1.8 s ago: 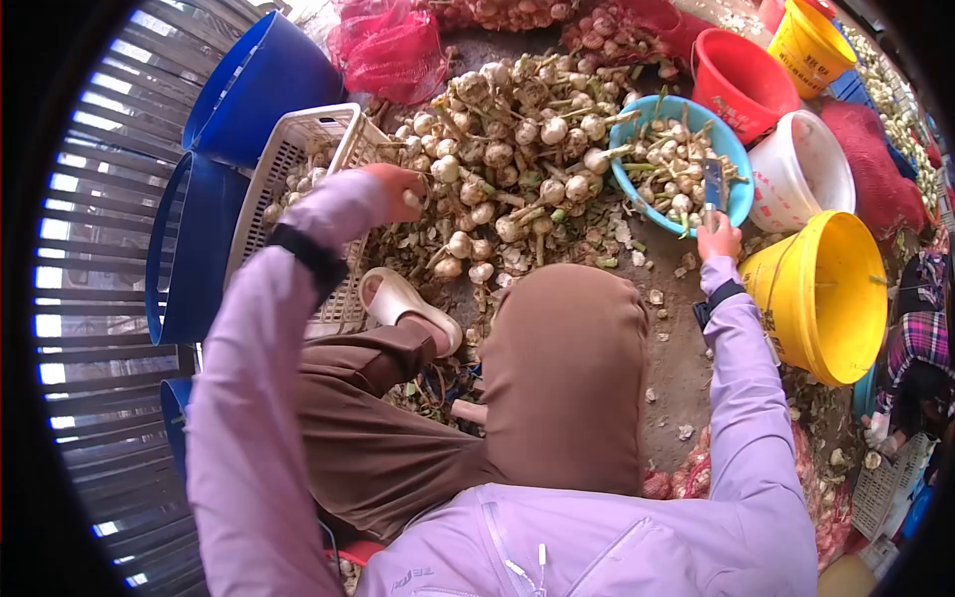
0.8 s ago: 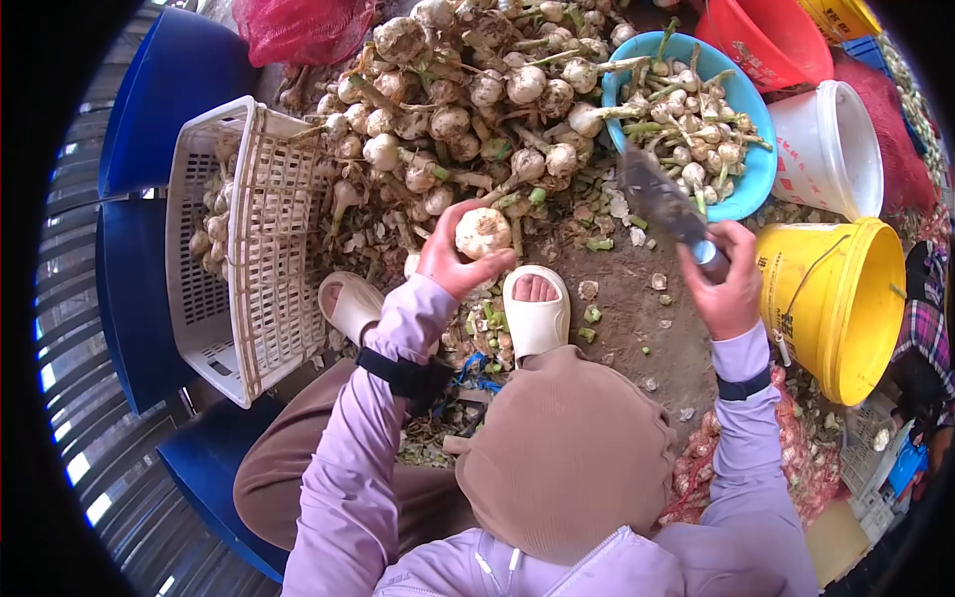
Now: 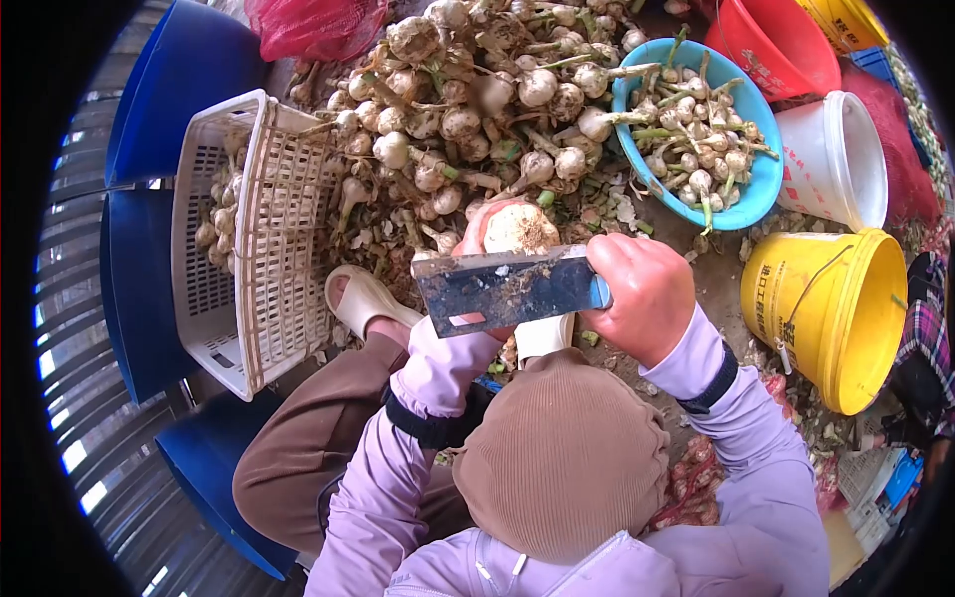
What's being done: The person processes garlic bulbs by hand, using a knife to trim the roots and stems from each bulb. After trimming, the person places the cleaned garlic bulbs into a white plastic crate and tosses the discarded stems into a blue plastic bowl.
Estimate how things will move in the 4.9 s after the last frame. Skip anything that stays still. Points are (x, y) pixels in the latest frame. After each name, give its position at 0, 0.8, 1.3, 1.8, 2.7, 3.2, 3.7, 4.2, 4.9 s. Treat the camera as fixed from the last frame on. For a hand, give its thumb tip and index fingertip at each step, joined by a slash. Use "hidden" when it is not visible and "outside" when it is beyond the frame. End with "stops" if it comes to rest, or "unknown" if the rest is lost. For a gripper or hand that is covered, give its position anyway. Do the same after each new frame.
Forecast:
cleaver with blue handle: (510, 290) (497, 290) (557, 196) (465, 251) (569, 115) (668, 123) (481, 277) (509, 285) (480, 285)
garlic bulb: (519, 233) (511, 227) (494, 256) (493, 207) (258, 221) hidden hidden hidden hidden
garlic bulb: (594, 124) (594, 124) (594, 124) (594, 124) (558, 154) (538, 171) (504, 209) (514, 231) (492, 214)
left hand: (530, 268)/(504, 215) (534, 275)/(495, 201) (544, 284)/(486, 212) (476, 236)/(481, 194) (261, 179)/(252, 156) (489, 199)/(503, 190) (520, 248)/(481, 181) (525, 268)/(506, 209) (507, 253)/(481, 186)
right hand: (578, 288)/(599, 265) (569, 281)/(590, 254) (583, 239)/(605, 217) (528, 255)/(528, 208) (607, 150)/(617, 137) (595, 188)/(597, 184) (555, 284)/(575, 256) (557, 275)/(589, 253) (554, 282)/(576, 257)

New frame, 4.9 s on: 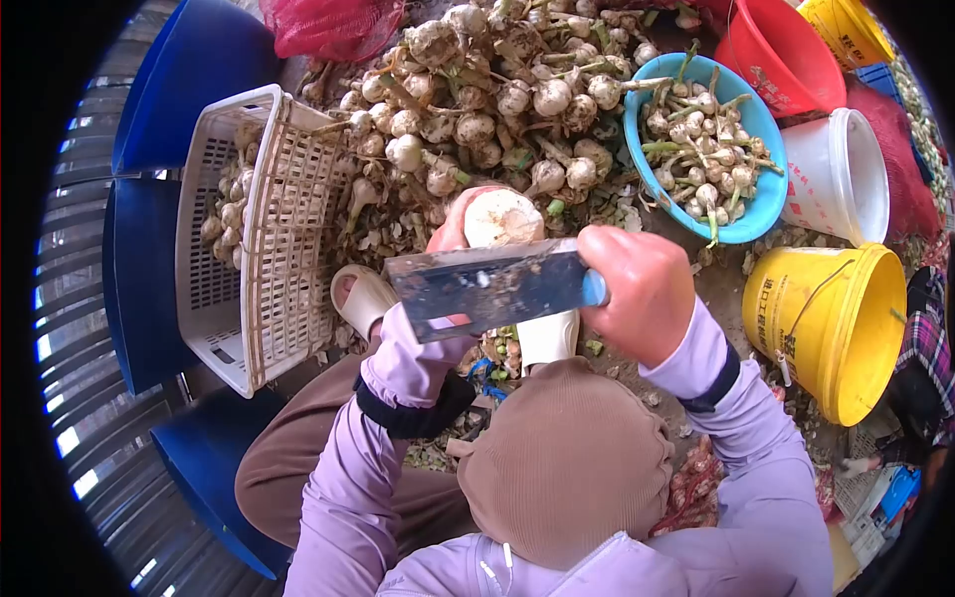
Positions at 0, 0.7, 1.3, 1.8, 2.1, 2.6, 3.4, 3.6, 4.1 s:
cleaver with blue handle: (497, 288) (495, 299) (502, 207) (538, 205) (621, 226) (568, 118) (533, 274) (579, 188) (525, 252)
garlic bulb: (503, 221) (506, 233) (527, 239) (477, 238) (413, 239) hidden hidden hidden hidden
garlic bulb: (580, 173) (580, 173) (580, 173) (580, 173) (580, 173) (552, 186) (522, 235) (502, 245) (476, 224)
left hand: (526, 258)/(500, 191) (526, 272)/(503, 205) (552, 280)/(507, 184) (488, 216)/(493, 203) (432, 226)/(431, 190) (499, 249)/(477, 153) (545, 283)/(550, 239) (542, 286)/(514, 220) (497, 245)/(488, 203)
right hand: (569, 288)/(592, 264) (571, 282)/(594, 263) (538, 263)/(562, 217) (573, 239)/(593, 238) (584, 223)/(606, 231) (550, 183)/(580, 171) (597, 268)/(617, 249) (604, 248)/(624, 227) (563, 262)/(572, 231)

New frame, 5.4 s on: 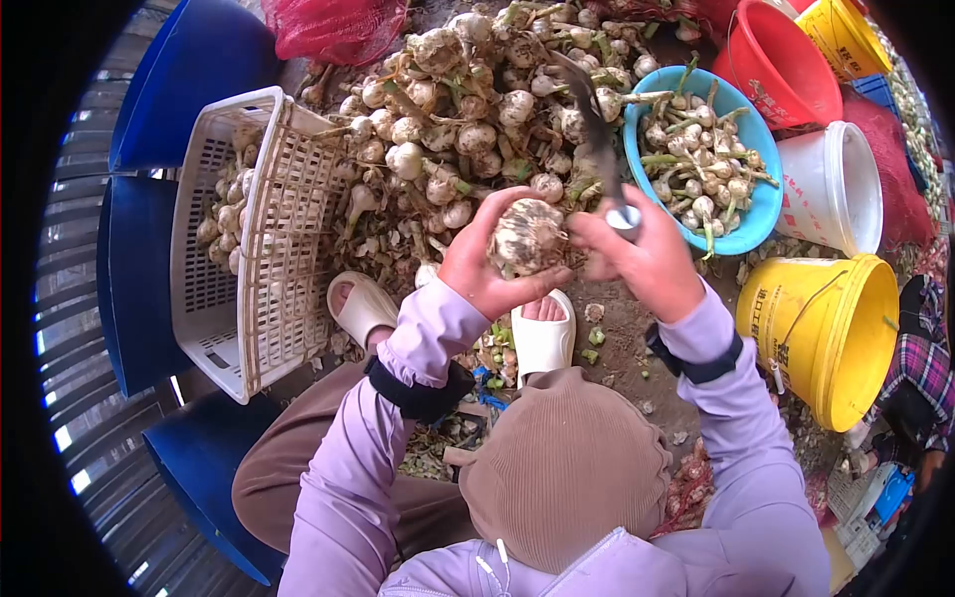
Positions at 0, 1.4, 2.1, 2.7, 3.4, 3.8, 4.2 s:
cleaver with blue handle: (598, 142) (475, 273) (611, 228) (515, 204) (497, 296) (516, 207) (454, 287)
garlic bulb: (527, 237) (486, 232) (330, 248) hidden hidden hidden hidden
garlic bulb: (546, 187) (546, 187) (546, 187) (504, 222) (503, 247) (504, 256) (481, 246)
left hand: (557, 281)/(532, 189) (489, 264)/(481, 222) (317, 229)/(308, 198) (518, 238)/(506, 209) (530, 279)/(496, 218) (536, 295)/(510, 230) (480, 263)/(470, 225)
right hand: (574, 228)/(595, 228) (541, 265)/(555, 233) (582, 234)/(605, 237) (536, 242)/(544, 228) (569, 289)/(582, 273) (548, 276)/(564, 232) (526, 290)/(531, 252)

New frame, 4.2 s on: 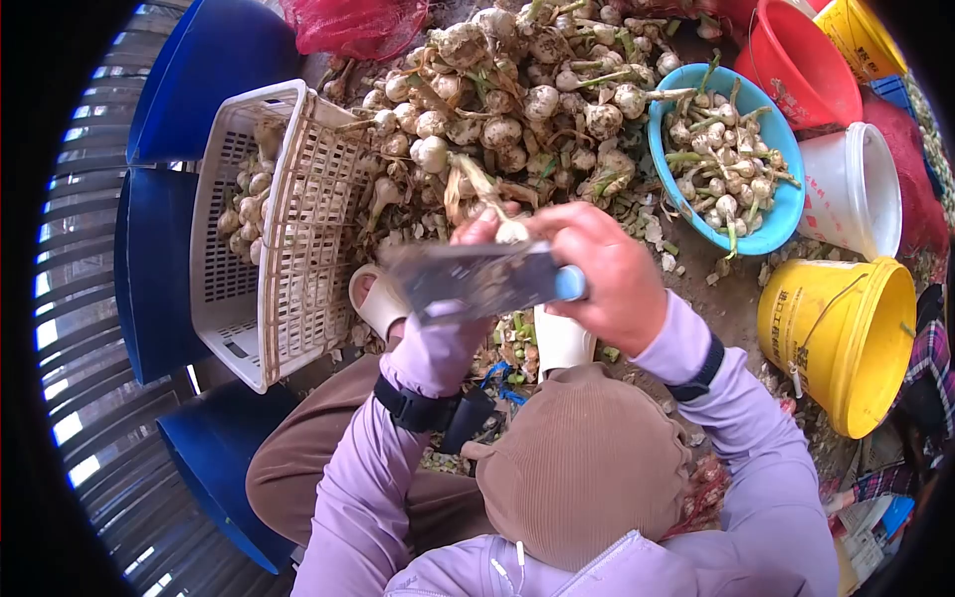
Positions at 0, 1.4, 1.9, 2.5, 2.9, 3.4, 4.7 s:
cleaver with blue handle: (480, 279) (564, 220) (513, 296) (643, 214) (564, 196) (504, 231) (558, 255)
garlic bulb: (615, 166) (526, 204) (524, 233) (496, 310) (606, 200) (492, 241) hidden
left hand: (506, 255)/(497, 217) (566, 240)/(534, 192) (526, 291)/(514, 247) (527, 299)/(537, 273) (514, 251)/(492, 207) (520, 255)/(515, 234) (539, 260)/(525, 198)
right hand: (552, 283)/(559, 245) (586, 257)/(605, 231) (588, 292)/(605, 276) (659, 239)/(663, 237) (564, 264)/(586, 211) (571, 259)/(589, 249) (599, 282)/(625, 262)

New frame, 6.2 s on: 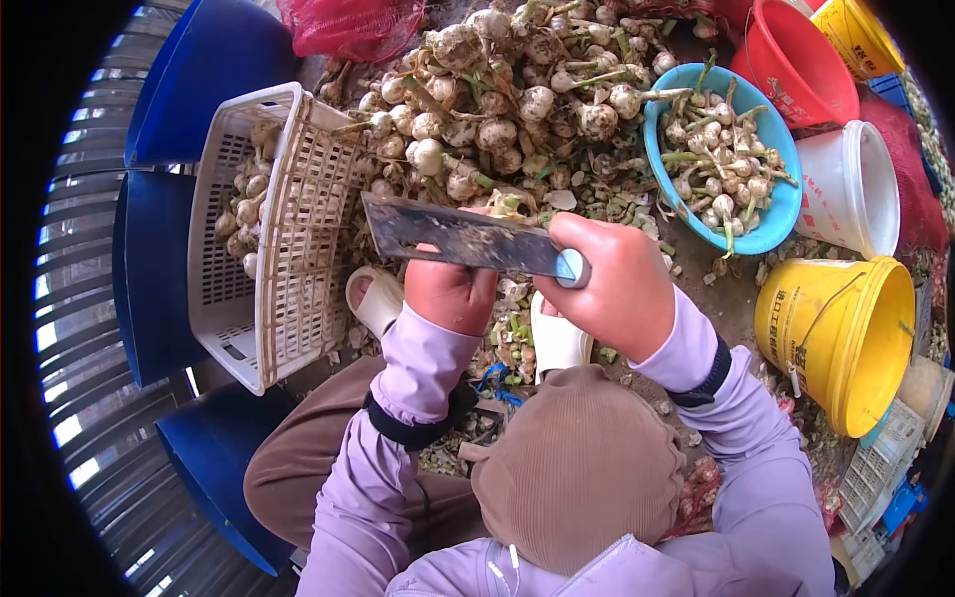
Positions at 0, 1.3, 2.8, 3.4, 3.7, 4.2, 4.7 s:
cleaver with blue handle: (470, 239) (512, 290) (493, 311) (586, 200) (466, 262) (480, 234) (522, 95)
garlic bulb: (480, 239) (503, 229) (510, 238) (497, 281) (513, 238) (481, 258) (222, 236)
garlic bulb: (536, 103) (536, 103) (536, 103) (536, 103) (536, 103) (536, 103) (525, 142)
left hand: (497, 245)/(497, 224) (500, 284)/(500, 213) (533, 284)/(495, 212) (549, 302)/(501, 219) (555, 289)/(504, 203) (499, 256)/(498, 243) (187, 233)/(156, 228)
right hand: (548, 274)/(558, 254) (590, 290)/(610, 268) (586, 312)/(589, 284) (620, 241)/(633, 229) (536, 287)/(549, 237) (553, 264)/(566, 250) (546, 140)/(562, 116)

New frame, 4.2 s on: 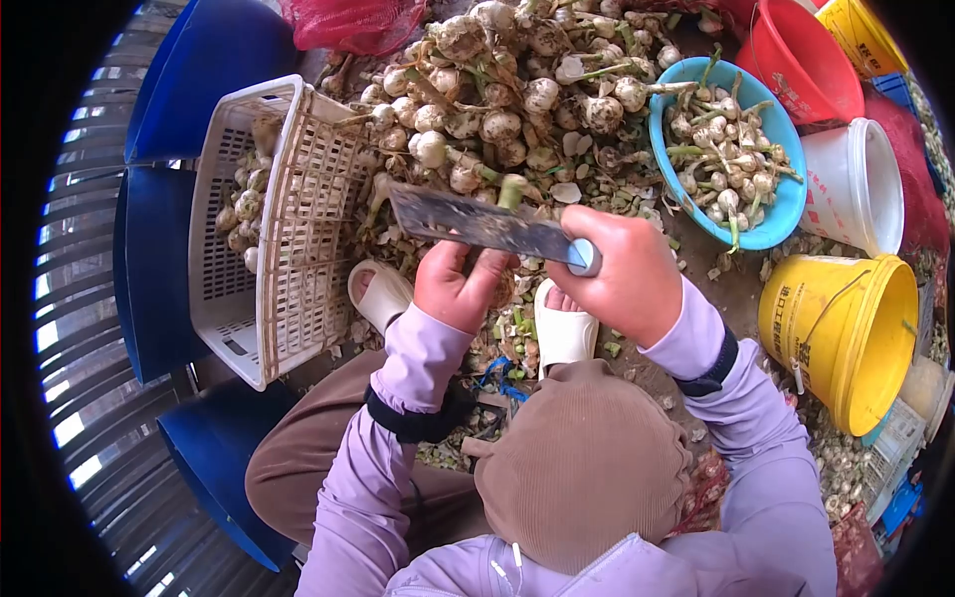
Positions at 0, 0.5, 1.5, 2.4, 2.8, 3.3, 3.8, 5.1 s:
cleaver with blue handle: (485, 225) (527, 86) (494, 278) (447, 290) (532, 226) (619, 222) (573, 76) (532, 294)
garlic bulb: (485, 251) (222, 230) hidden hidden hidden hidden hidden hidden
garlic bulb: (540, 94) (530, 133) (508, 221) (517, 227) (501, 272) (447, 271) hidden hidden
garlic bulb: (630, 94) (630, 94) (630, 94) (630, 94) (630, 94) (630, 94) (624, 96) (535, 234)
left hand: (504, 249)/(503, 236) (186, 228)/(154, 223) (545, 279)/(502, 198) (548, 269)/(510, 194) (488, 231)/(502, 219) (464, 248)/(462, 210) (429, 239)/(386, 171) (558, 272)/(526, 201)
right hand: (559, 256)/(572, 242) (551, 131)/(567, 107) (579, 296)/(589, 263) (534, 293)/(543, 240) (581, 267)/(597, 242) (616, 235)/(631, 236) (585, 119)/(595, 103) (601, 281)/(615, 260)

